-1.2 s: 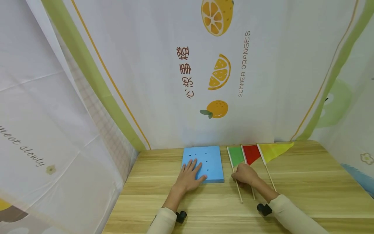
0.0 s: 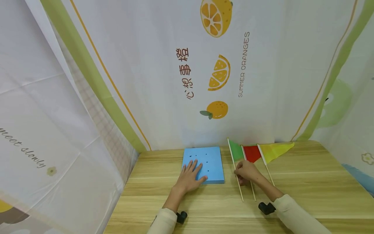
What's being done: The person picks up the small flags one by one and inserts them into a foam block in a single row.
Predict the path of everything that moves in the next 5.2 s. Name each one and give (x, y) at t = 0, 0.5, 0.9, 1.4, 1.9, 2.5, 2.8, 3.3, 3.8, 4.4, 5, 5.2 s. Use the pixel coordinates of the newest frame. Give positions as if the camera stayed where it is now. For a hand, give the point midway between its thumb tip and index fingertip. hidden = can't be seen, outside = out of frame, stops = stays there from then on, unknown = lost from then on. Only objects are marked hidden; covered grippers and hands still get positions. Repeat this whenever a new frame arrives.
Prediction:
green flag on a stick: (236, 152) (233, 146) (232, 140) (230, 132) (230, 125) (228, 122) (227, 121) (228, 123) (225, 123) (220, 122) (216, 121) (216, 121)
right hand: (234, 174) (232, 169) (231, 167) (228, 163) (226, 158) (224, 152) (222, 149) (220, 146) (218, 144) (213, 141) (209, 140) (208, 140)

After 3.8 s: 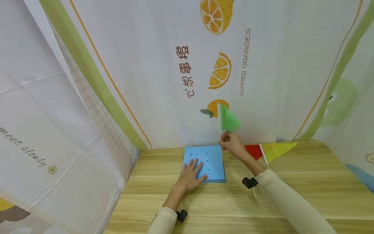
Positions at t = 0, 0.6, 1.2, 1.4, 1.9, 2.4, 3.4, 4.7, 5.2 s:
green flag on a stick: (226, 122) (221, 120) (217, 120) (216, 120) (213, 120) (211, 121) (210, 123) (208, 127) (208, 128)
right hand: (219, 143) (213, 140) (210, 139) (208, 139) (205, 137) (204, 137) (203, 139) (207, 139) (217, 138)

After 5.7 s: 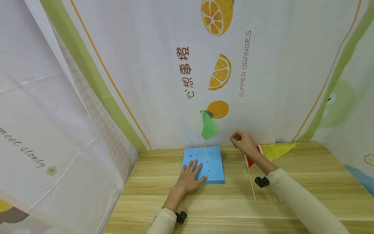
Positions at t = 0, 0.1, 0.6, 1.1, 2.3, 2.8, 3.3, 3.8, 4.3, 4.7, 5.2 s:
red flag on a stick: (250, 161) (250, 161) (250, 161) (250, 161) (251, 156) (250, 155) (251, 156) (251, 155) (249, 153) (247, 149) (243, 147)
right hand: (228, 140) (231, 140) (242, 144) (250, 152) (248, 175) (250, 176) (250, 176) (249, 176) (247, 173) (246, 169) (241, 164)

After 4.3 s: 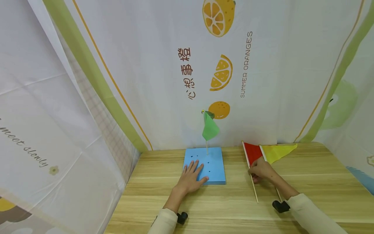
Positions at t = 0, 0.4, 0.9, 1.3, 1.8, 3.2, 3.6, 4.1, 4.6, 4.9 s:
red flag on a stick: (251, 153) (249, 149) (246, 145) (244, 139) (244, 132) (234, 120) (230, 119) (225, 119) (222, 119) (218, 120)
right hand: (248, 174) (248, 170) (242, 165) (241, 160) (239, 156) (227, 147) (223, 146) (219, 145) (215, 145) (212, 145)

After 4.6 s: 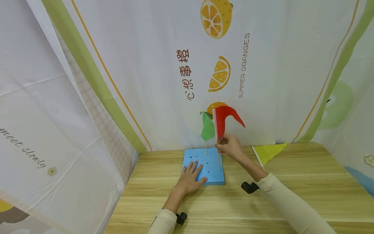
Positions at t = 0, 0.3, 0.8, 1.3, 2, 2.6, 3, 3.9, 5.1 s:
red flag on a stick: (221, 119) (217, 120) (212, 131) (213, 131) (209, 132) (209, 134) (209, 136) stops
right hand: (214, 145) (211, 145) (207, 146) (205, 144) (203, 144) (203, 144) (203, 146) (207, 147) (238, 150)

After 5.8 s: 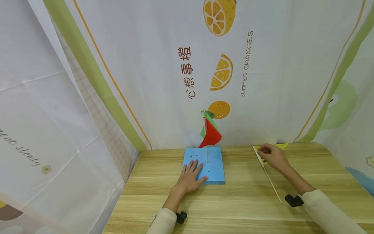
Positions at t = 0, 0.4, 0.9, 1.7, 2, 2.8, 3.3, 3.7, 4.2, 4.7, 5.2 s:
yellow flag on a stick: (259, 155) (259, 155) (259, 155) (266, 153) (267, 154) (269, 153) (269, 153) (268, 150) (265, 148) (261, 145) (264, 138)
right hand: (256, 153) (260, 156) (261, 163) (265, 174) (266, 175) (265, 176) (264, 174) (264, 172) (261, 165) (259, 161) (258, 157)

